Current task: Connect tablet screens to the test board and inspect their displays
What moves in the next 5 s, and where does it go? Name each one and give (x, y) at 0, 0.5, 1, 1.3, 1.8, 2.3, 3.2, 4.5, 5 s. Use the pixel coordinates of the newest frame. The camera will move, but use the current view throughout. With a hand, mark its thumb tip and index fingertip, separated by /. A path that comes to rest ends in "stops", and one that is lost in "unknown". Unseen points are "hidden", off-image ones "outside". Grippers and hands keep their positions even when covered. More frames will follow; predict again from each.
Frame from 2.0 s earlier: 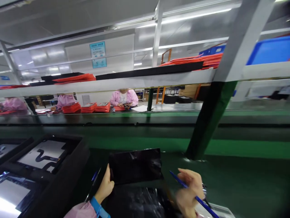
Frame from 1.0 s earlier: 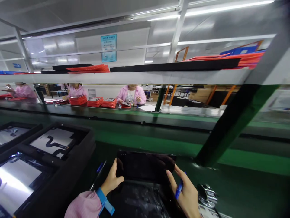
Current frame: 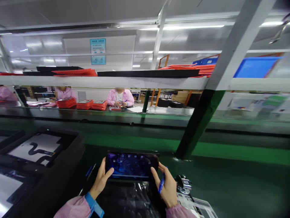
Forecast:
left hand: (112, 166)/(108, 154) (108, 155)/(107, 149) (111, 161)/(109, 151) (116, 167)/(110, 155) (118, 168)/(111, 156) (123, 164)/(106, 151) (122, 166)/(106, 152) (114, 174)/(106, 155) (113, 172)/(107, 154)

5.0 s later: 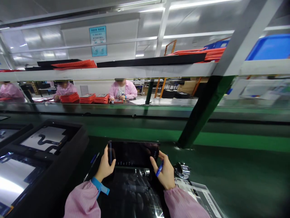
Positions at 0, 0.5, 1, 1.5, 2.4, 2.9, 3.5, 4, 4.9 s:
tablet screen: (134, 154) (132, 155) (133, 159) (133, 159) (132, 167) (131, 168) (128, 166) (128, 160) (129, 158)
blue pen: (159, 169) (169, 171) (179, 173) (176, 173) (176, 171) (172, 172) (166, 173) (165, 170) (166, 169)
left hand: (115, 159)/(109, 144) (113, 153)/(106, 137) (116, 158)/(108, 140) (120, 162)/(107, 141) (106, 146)/(105, 145) (102, 145)/(108, 145) (103, 148)/(101, 144) (109, 153)/(103, 140) (108, 155)/(105, 142)
right hand: (151, 157)/(156, 151) (154, 157)/(157, 145) (159, 155)/(157, 147) (158, 156)/(155, 148) (156, 158)/(155, 148) (156, 161)/(154, 147) (153, 166)/(154, 147) stops

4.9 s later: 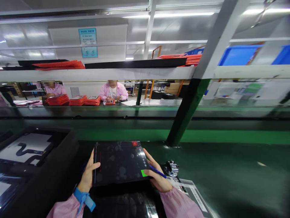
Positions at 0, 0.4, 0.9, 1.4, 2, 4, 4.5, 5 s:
blue pen: (157, 171) (157, 173) (158, 172) (158, 172) (160, 173) (168, 196) (159, 161) (149, 163)
left hand: (99, 161)/(96, 148) (100, 160)/(96, 147) (100, 160)/(96, 147) (100, 160)/(96, 147) (107, 165)/(97, 147) unknown
right hand: (145, 171)/(143, 149) (144, 172)/(144, 149) (147, 172)/(144, 149) (146, 172)/(144, 149) (148, 170)/(145, 149) (156, 189)/(150, 189) (137, 148)/(135, 150) (139, 159)/(142, 163)

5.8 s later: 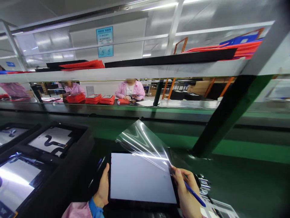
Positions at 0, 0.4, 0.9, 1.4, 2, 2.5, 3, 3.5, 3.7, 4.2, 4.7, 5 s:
tablet screen: (141, 179) (140, 175) (140, 174) (138, 174) (138, 173) (139, 174) (139, 175) (134, 173) (134, 173) (133, 173) (142, 189) (143, 214)
blue pen: (193, 194) (195, 198) (152, 197) (188, 206) (197, 210) (198, 210) (198, 211) outside outside outside outside outside
left hand: (111, 163)/(121, 162) (110, 162)/(122, 163) (110, 162)/(123, 163) (111, 162)/(119, 162) (110, 161)/(120, 163) (109, 161)/(121, 163) (111, 162)/(122, 163) (111, 164)/(118, 164) (114, 168)/(118, 166) (113, 166)/(114, 161) (111, 176)/(112, 166) (109, 199)/(114, 194)
right hand: (176, 168)/(175, 171) (174, 173)/(176, 168) (145, 191)/(135, 186) (174, 181)/(176, 171) (178, 192)/(180, 173) (179, 194)/(180, 173) (180, 194)/(180, 174) (214, 198)/(215, 191) (209, 201)/(205, 194) (209, 204)/(205, 192) (184, 200)/(185, 186) outside

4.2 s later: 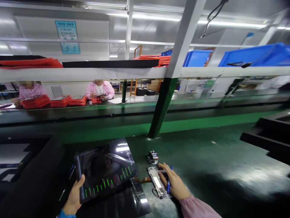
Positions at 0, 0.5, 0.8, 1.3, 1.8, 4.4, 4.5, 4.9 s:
tablet screen: (106, 170) (113, 189) (114, 214) (116, 217) outside (113, 126) (109, 128) (83, 135)
blue pen: (169, 180) (158, 192) (159, 201) (157, 202) (135, 185) hidden hidden hidden
left hand: (85, 171)/(88, 166) (83, 182)/(85, 171) (82, 206)/(88, 199) (79, 211)/(99, 199) (128, 196)/(127, 187) (106, 151)/(105, 154) (111, 162)/(109, 156) (114, 209)/(109, 171)
right hand: (159, 173)/(157, 165) (141, 177)/(141, 166) (152, 209)/(146, 209) (143, 185)/(138, 182) (128, 184)/(125, 189) unknown

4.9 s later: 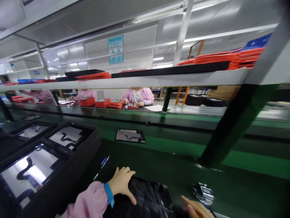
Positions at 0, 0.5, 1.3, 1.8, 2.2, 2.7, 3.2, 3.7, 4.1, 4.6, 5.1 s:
tablet screen: hidden (135, 181) (141, 204) (139, 201) (139, 201) stops
orange flex cable: hidden (210, 209) (165, 207) (165, 204) (162, 204) (163, 206) (162, 204) stops
left hand: (138, 211)/(137, 174) (128, 189)/(137, 193) (149, 194)/(152, 193) (158, 201)/(151, 197) (162, 205)/(153, 201) (162, 208)/(155, 203) (163, 205)/(157, 204) (163, 204)/(157, 203) (164, 206)/(158, 205) (162, 203)/(157, 202) (161, 204)/(157, 204)

